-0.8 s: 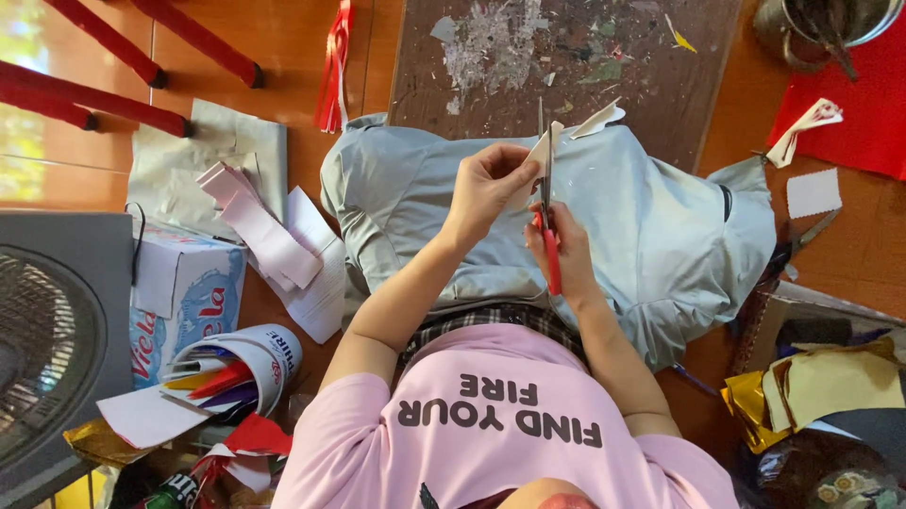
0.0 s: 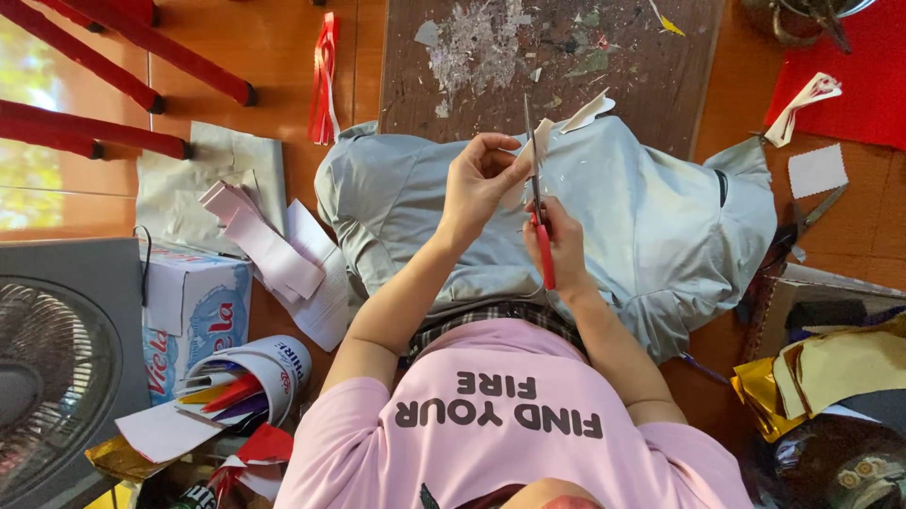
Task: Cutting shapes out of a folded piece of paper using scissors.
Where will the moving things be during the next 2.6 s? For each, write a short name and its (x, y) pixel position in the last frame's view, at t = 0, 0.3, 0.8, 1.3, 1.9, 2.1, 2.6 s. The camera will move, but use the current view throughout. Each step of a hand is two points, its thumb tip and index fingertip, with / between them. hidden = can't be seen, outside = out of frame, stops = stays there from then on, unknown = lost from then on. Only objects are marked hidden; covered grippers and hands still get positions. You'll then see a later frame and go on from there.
red-handled scissors: (538, 206) (537, 207) (536, 207) (537, 209) (548, 219) (551, 220) (564, 216)
folded pale paper strip: (528, 157) (528, 157) (525, 163) (526, 166) (531, 175) (536, 177) (528, 165)
left hand: (526, 163)/(515, 146) (524, 161)/(521, 165) (522, 165)/(517, 167) (523, 165)/(519, 170) (532, 174)/(531, 180) (537, 176)/(534, 184) (525, 164)/(525, 168)
right hand: (525, 223)/(530, 212) (521, 227)/(524, 212) (520, 229)/(521, 213) (521, 233)/(524, 218) (530, 238)/(533, 229) (533, 239)/(537, 229) (542, 228)/(546, 215)

